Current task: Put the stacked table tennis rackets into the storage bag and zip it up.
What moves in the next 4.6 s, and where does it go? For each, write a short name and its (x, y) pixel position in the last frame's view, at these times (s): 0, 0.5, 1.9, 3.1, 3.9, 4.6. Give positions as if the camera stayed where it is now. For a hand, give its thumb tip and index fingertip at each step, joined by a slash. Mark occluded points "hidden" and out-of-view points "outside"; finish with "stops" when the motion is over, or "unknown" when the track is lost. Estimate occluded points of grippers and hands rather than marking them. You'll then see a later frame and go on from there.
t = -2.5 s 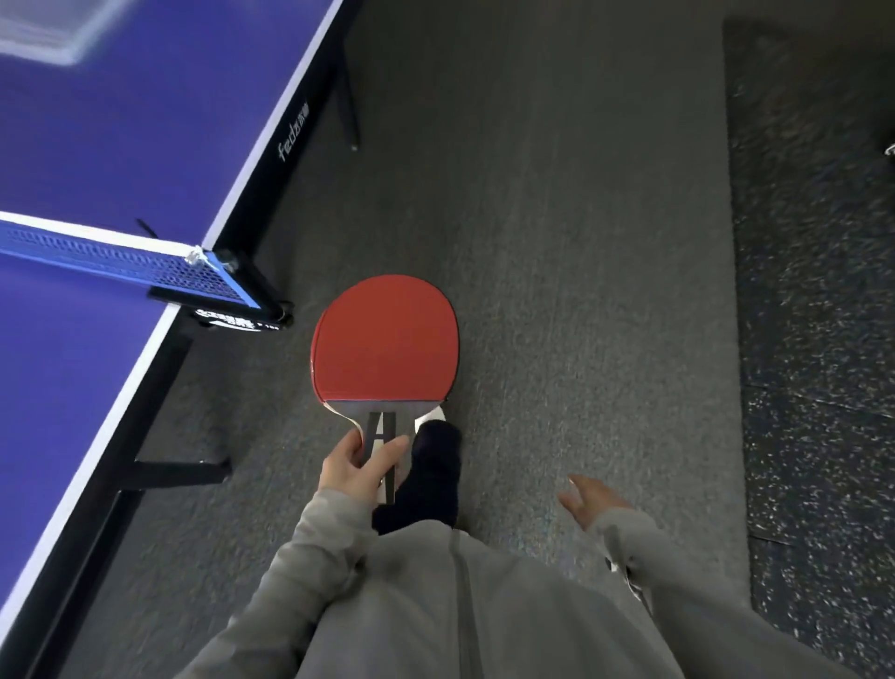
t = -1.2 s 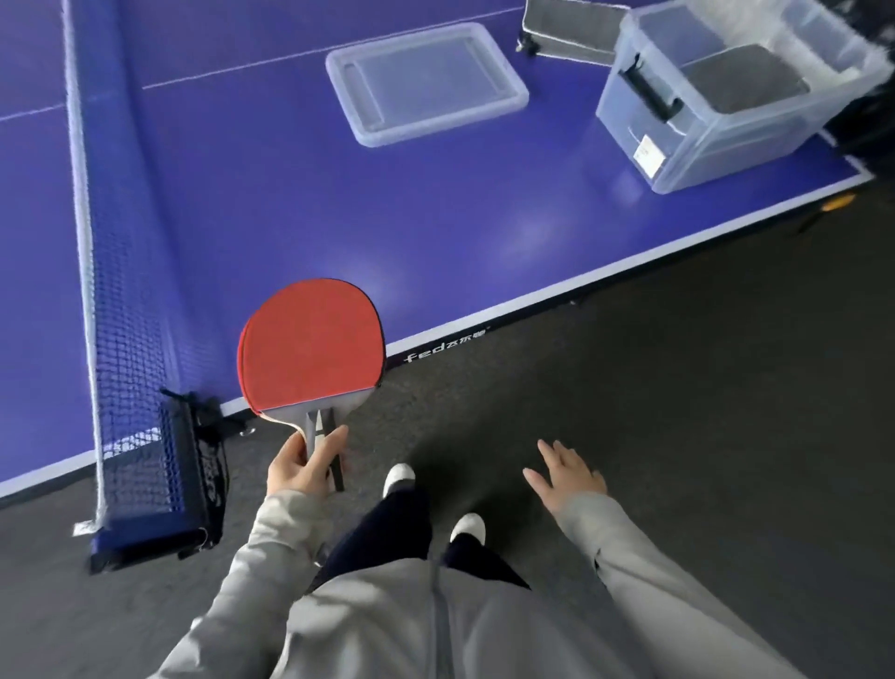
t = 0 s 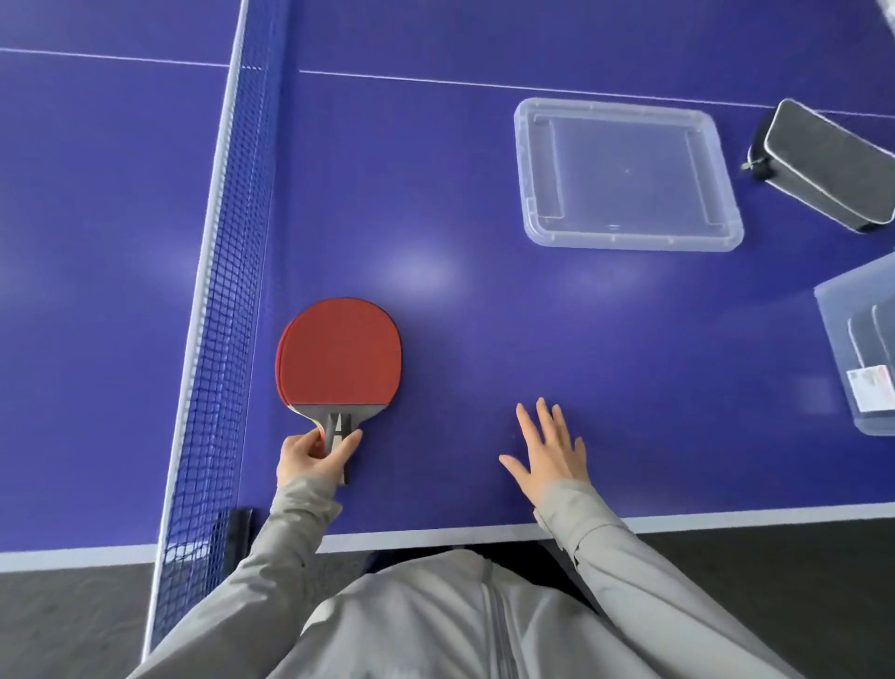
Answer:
gray zippered storage bag: (831, 164) (831, 164) (831, 164) (831, 164) (832, 166) outside
left hand: (361, 432)/(336, 463) (358, 435)/(329, 437) outside/(885, 419) outside outside/(890, 236) outside
right hand: (504, 452)/(523, 404) (505, 456)/(524, 400) outside outside (863, 171)/(888, 158) outside

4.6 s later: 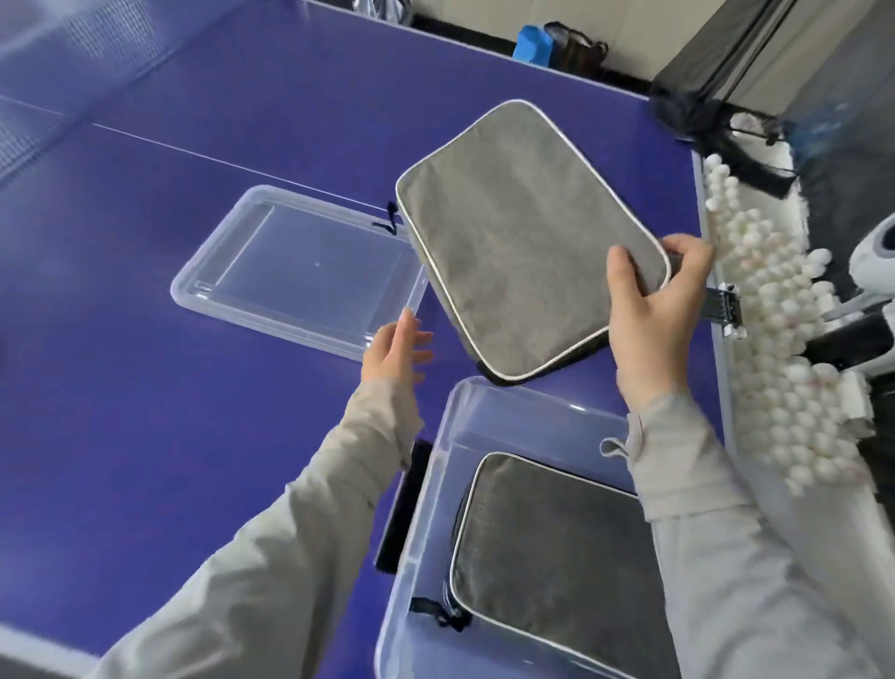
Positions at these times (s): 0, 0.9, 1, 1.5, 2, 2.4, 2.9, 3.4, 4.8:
gray zippered storage bag: (529, 241) outside outside outside outside outside outside outside outside
left hand: (405, 309)/(425, 324) outside outside outside outside outside outside outside outside
right hand: (619, 248)/(654, 246) outside outside (24, 392)/(22, 382) (20, 438)/outside outside outside (48, 432)/(48, 413) (58, 497)/(43, 451)

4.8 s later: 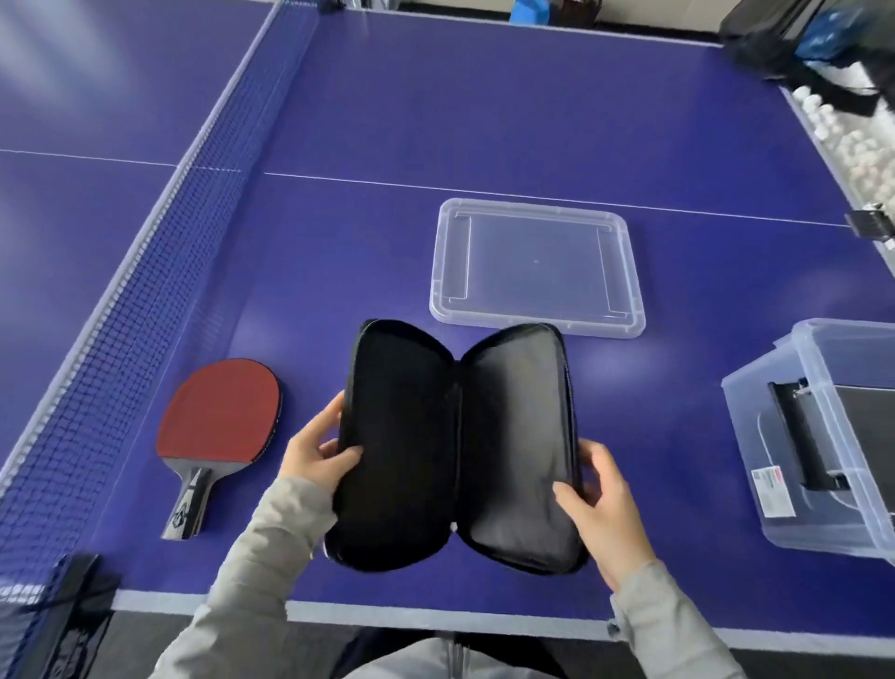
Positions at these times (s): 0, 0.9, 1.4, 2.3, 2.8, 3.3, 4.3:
stacked red table tennis rackets: (215, 431) (215, 431) (219, 430) (374, 426) (514, 451) stops
gray zippered storage bag: (459, 445) (445, 464) stops
left hand: (355, 455)/(352, 391) (289, 472)/(258, 436) (210, 502)/(186, 501) (381, 495)/(357, 498) (520, 518)/(493, 511) (530, 521)/(498, 509) (459, 469)/(426, 437)
right hand: (555, 486)/(558, 448) (555, 512)/(572, 467) (548, 516)/(563, 468) (551, 520)/(565, 466) (555, 531)/(566, 475) (560, 526)/(566, 482) (562, 472)/(582, 442)

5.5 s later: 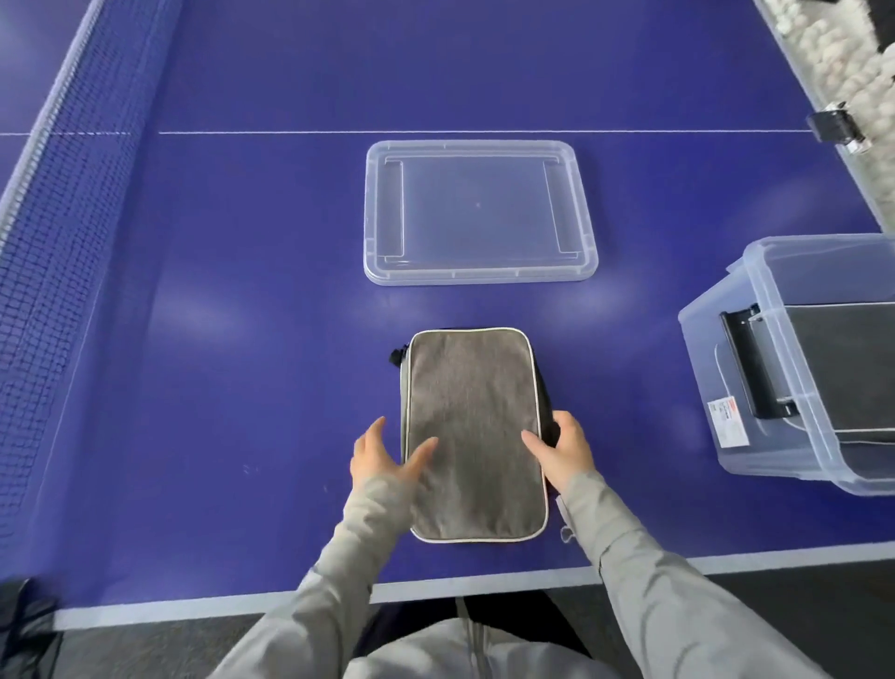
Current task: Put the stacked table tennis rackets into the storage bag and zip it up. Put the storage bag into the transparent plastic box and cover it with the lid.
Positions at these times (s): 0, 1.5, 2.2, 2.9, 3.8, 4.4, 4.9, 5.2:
gray zippered storage bag: (474, 433) (431, 376) (447, 404) (442, 444) (392, 351) (470, 370) (611, 428) (805, 486)
left hand: (435, 441)/(383, 417) (409, 377)/(358, 406) (410, 401)/(360, 390) (425, 453)/(407, 358) (364, 368)/(340, 363) (345, 387)/(365, 381) (524, 474)/(482, 385) (746, 550)/(667, 456)
right hand: (522, 436)/(538, 422) (474, 471)/(492, 469) (584, 418)/(587, 420) (579, 350)/(580, 348) (495, 403)/(515, 382) (569, 417)/(584, 390) (784, 488)/(767, 443) outside

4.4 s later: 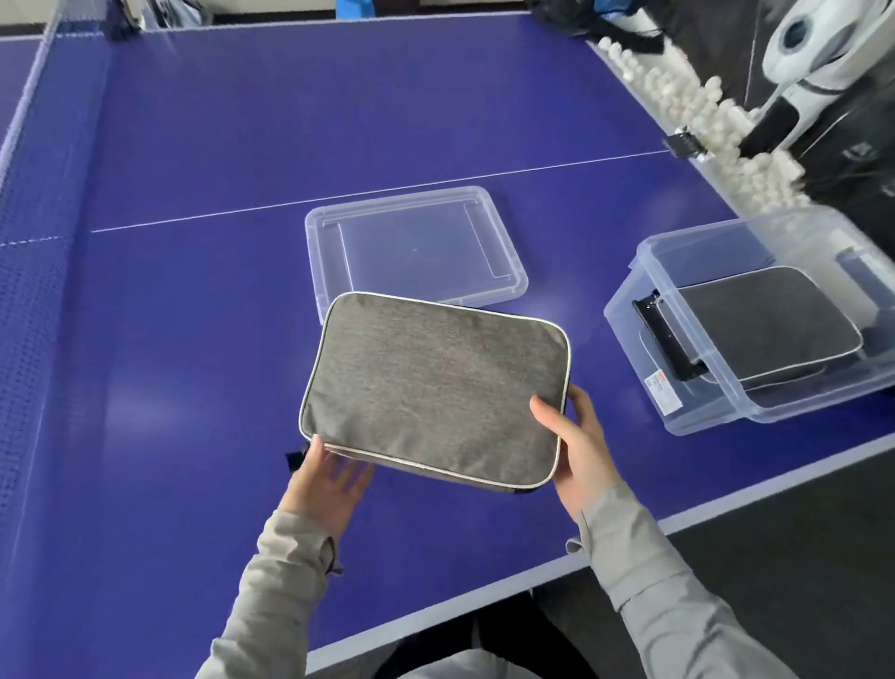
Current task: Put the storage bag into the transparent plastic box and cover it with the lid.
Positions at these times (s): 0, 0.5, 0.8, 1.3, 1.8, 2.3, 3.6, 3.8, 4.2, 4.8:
gray zippered storage bag: (438, 391) (555, 408) (696, 415) (808, 353) (776, 297) (725, 321) (730, 314) stops
left hand: (327, 429)/(343, 421) (501, 457)/(451, 398) (687, 478)/(613, 420) (796, 392)/(749, 337) (776, 329)/(732, 280) (739, 355)/(678, 315) (736, 335)/(691, 302) (614, 363)/(565, 334) (407, 373)/(354, 353) (344, 292)/(301, 293)
right hand: (528, 406)/(537, 384) (703, 422)/(685, 393) outside/(885, 396) outside outside (838, 314)/(839, 267) (826, 285)/(822, 247) (751, 286)/(745, 248) (543, 281)/(546, 254) (510, 262)/(527, 252)

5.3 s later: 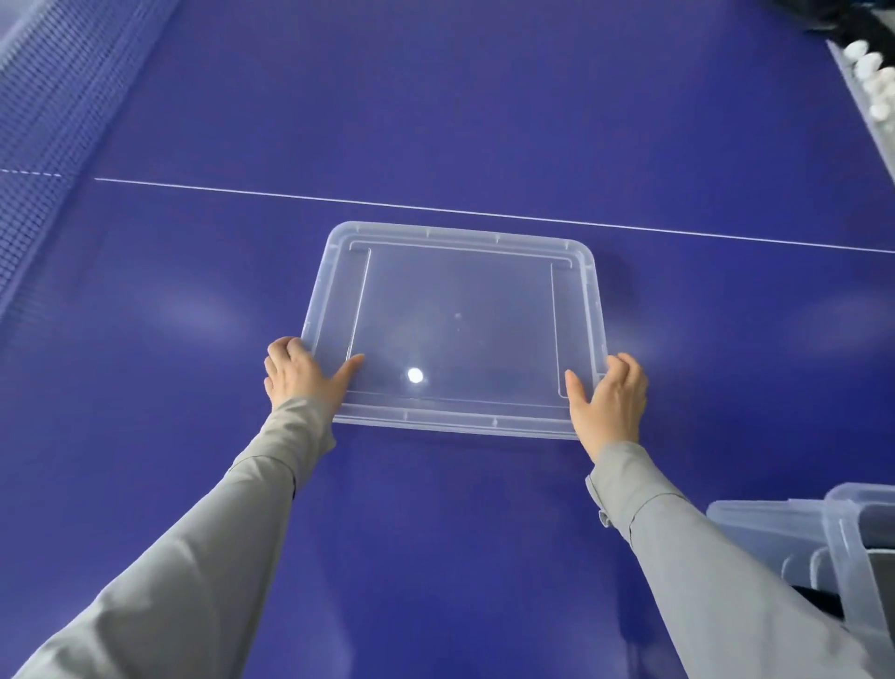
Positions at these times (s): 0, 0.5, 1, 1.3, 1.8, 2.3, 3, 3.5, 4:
transparent plastic lid: (456, 328) (487, 320) (693, 459) outside outside outside outside outside outside
left hand: (360, 357)/(301, 347) (348, 369)/(287, 359) (468, 517)/(383, 490) (726, 657)/(612, 632) outside outside outside outside outside
right hand: (572, 374)/(609, 363) (653, 361)/(710, 338) outside outside outside outside outside outside outside

